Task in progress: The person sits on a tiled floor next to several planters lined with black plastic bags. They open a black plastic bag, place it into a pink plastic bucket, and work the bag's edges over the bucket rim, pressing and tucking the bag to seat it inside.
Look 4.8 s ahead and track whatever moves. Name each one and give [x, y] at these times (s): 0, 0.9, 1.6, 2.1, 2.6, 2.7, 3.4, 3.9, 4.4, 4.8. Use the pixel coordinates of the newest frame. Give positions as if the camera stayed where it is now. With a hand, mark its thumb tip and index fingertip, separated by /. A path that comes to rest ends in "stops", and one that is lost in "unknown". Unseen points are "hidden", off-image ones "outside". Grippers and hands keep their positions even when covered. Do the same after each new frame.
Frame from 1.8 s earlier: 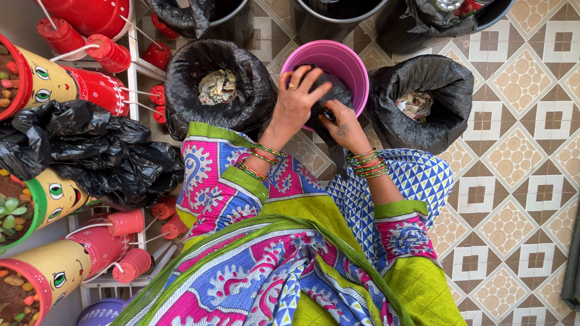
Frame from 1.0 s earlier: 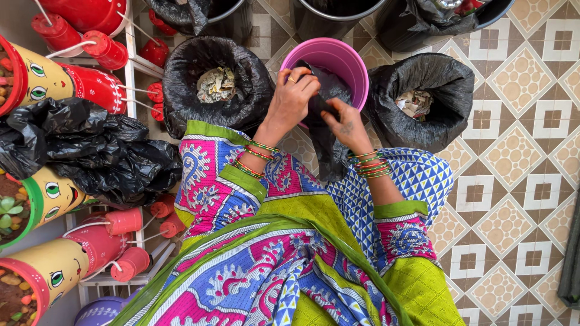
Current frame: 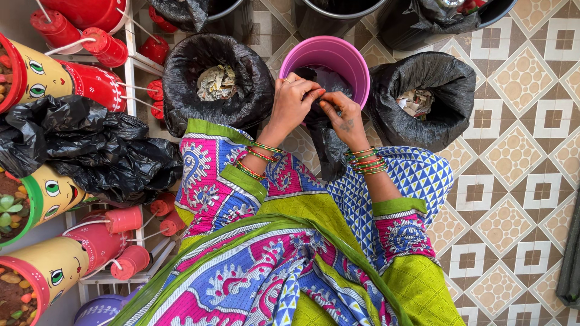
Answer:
black plastic garbage bag: [324, 116] [322, 119] [319, 109] [323, 99] [319, 100] [316, 102] [315, 106] [318, 111] stops
right hand: [322, 103]/[324, 97] [328, 101]/[331, 96] [332, 95]/[324, 98] [305, 124]/[308, 117] [312, 111]/[308, 115] [315, 109]/[312, 112] [321, 105]/[321, 106] [328, 100]/[329, 99] stops

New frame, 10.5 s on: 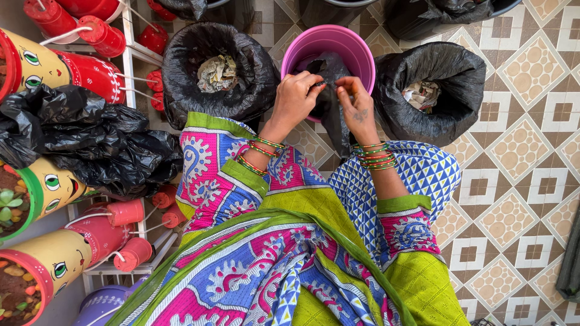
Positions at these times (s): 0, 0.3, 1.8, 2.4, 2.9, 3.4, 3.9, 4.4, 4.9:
black plastic garbage bag: [331, 101] [327, 98] [331, 91] [330, 88] [326, 80] [328, 75] stops
left hand: [322, 86]/[320, 81] [320, 85]/[319, 80] [325, 90]/[325, 86] [325, 91]/[325, 86] [322, 91]/[324, 86] [327, 96]/[327, 86] [319, 89]/[322, 84] [323, 99]/[328, 88] [319, 91]/[322, 85]
right hand: [336, 89]/[337, 82] [327, 98]/[332, 85] [336, 92]/[337, 88] [332, 93]/[342, 81] [332, 94]/[334, 88] [333, 92]/[333, 88] [330, 96]/[332, 90] [333, 92]/[337, 87] [330, 95]/[334, 91]

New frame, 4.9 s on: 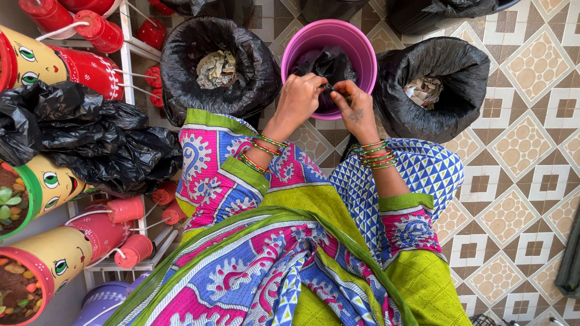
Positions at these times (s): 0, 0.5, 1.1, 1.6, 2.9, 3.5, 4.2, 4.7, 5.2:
black plastic garbage bag: [328, 72] [330, 68] [341, 85] [371, 77] [352, 73] stops
left hand: [321, 88]/[324, 83] [322, 91]/[327, 85] [318, 99]/[327, 98] [303, 81]/[310, 81] [323, 94]/[329, 92] [328, 95]/[332, 85] [323, 93]/[328, 87] stops
right hand: [332, 93]/[336, 89] [333, 91]/[335, 85] [343, 99]/[341, 94] [379, 92]/[383, 98] [331, 103]/[334, 91] [337, 96]/[337, 92] [334, 102]/[338, 92] [338, 99]/[336, 95] [339, 101]/[342, 93]

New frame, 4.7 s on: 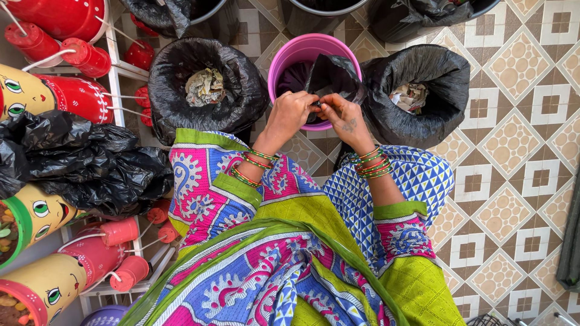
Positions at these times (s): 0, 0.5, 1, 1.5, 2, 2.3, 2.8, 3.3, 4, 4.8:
black plastic garbage bag: [333, 80] [333, 79] [330, 78] [331, 79] [327, 77] [325, 79] [317, 80] [313, 81] [302, 82] [301, 85]

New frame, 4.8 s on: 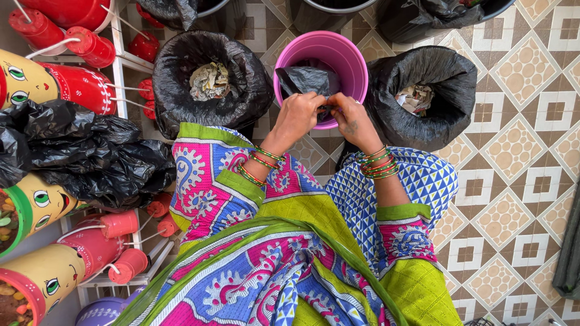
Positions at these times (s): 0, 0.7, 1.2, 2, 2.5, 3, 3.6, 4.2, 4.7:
black plastic garbage bag: [309, 82] [306, 89] [315, 93] [351, 82] [348, 82] [345, 83] [342, 82] stops
left hand: [315, 108]/[320, 103] [321, 114]/[326, 110] [323, 131]/[331, 129] [313, 100]/[319, 100] [314, 99]/[321, 96] [315, 101]/[321, 96] [317, 103]/[322, 96] stops
right hand: [333, 113]/[331, 101] [336, 104]/[337, 98] [330, 125]/[326, 111] [352, 94]/[370, 88] [328, 111]/[332, 93] [330, 106]/[333, 99] [335, 102]/[332, 98] [330, 108]/[335, 97] [333, 103]/[337, 93]

